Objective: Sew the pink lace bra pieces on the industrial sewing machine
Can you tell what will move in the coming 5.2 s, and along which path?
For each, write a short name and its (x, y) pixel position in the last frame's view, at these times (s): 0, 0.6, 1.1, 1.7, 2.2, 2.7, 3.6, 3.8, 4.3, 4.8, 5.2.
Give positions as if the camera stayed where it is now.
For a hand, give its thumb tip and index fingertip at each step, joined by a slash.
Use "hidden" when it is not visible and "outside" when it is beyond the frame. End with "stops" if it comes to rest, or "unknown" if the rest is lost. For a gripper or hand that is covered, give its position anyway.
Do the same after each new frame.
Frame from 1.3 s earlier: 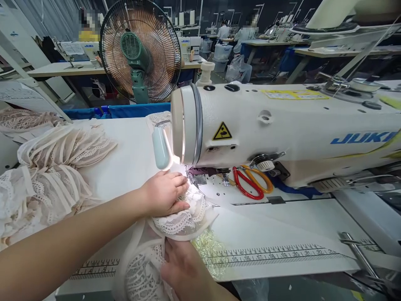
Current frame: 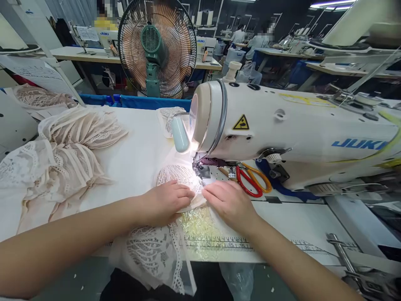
pink lace bra piece: (166, 217) (163, 223) (159, 209) (156, 197) (155, 186) (151, 187) (174, 196) (175, 195) stops
left hand: (180, 212)/(189, 209) (188, 223)/(198, 206) (187, 202)/(197, 198) (187, 182)/(193, 181) (188, 166)/(191, 170) (172, 182)/(169, 188) (181, 182)/(186, 176) (178, 181)/(190, 176) (178, 184)/(190, 176) (182, 181)/(192, 174) (183, 181)/(192, 172)
right hand: (213, 196)/(203, 195) (208, 205)/(204, 212) (206, 196)/(202, 201) (205, 190)/(197, 186) (204, 190)/(196, 183) (205, 197)/(199, 191) (197, 209)/(192, 195) (198, 208)/(193, 193) (199, 204)/(196, 188) (200, 201)/(196, 186) (200, 200)/(197, 185)

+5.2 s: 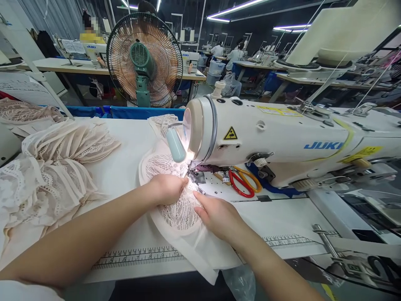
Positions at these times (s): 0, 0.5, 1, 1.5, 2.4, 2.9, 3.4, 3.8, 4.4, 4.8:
pink lace bra piece: (177, 203) (177, 200) (179, 190) (186, 188) (194, 189) (188, 184) (184, 176) (182, 172) (172, 167) (169, 157)
left hand: (180, 189)/(188, 179) (181, 184)/(187, 176) (185, 203)/(174, 187) (175, 194)/(174, 173) (177, 203)/(181, 192) (178, 202)/(179, 187) (177, 196)/(177, 179) (185, 207)/(189, 191) (192, 234)/(198, 213) (188, 213)/(196, 209)
right hand: (199, 207)/(194, 192) (198, 203)/(193, 189) (197, 200)/(194, 188) (212, 211)/(196, 201) (208, 216)/(194, 182) (209, 210)/(194, 188) (218, 216)/(202, 208) (221, 228)/(209, 228) (221, 228)/(207, 225) (213, 216)/(199, 211)

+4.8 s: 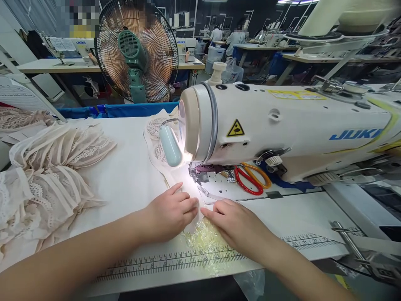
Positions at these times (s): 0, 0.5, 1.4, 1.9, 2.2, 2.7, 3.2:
pink lace bra piece: (164, 159) (164, 150) (161, 138) (162, 129) (158, 138) (153, 152) (153, 152)
pink lace bra piece: hidden hidden hidden hidden hidden (20, 238) outside
left hand: (190, 218)/(199, 212) (190, 216)/(194, 204) (184, 190)/(191, 187) (179, 181)/(184, 175) unknown
right hand: (218, 219)/(203, 213) (209, 209)/(197, 196) (199, 205)/(195, 183) (198, 206)/(193, 189) (198, 206)/(193, 191) (199, 209)/(196, 196) (195, 212)/(193, 200)

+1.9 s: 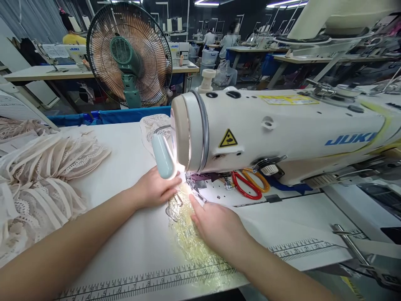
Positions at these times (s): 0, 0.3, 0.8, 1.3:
pink lace bra piece: (154, 138) (150, 147) (146, 162) (146, 162)
pink lace bra piece: hidden hidden (4, 261) outside
right hand: (196, 215)/(190, 197) (196, 214)/(190, 199) (197, 218)/(194, 204) (192, 222)/(190, 209)

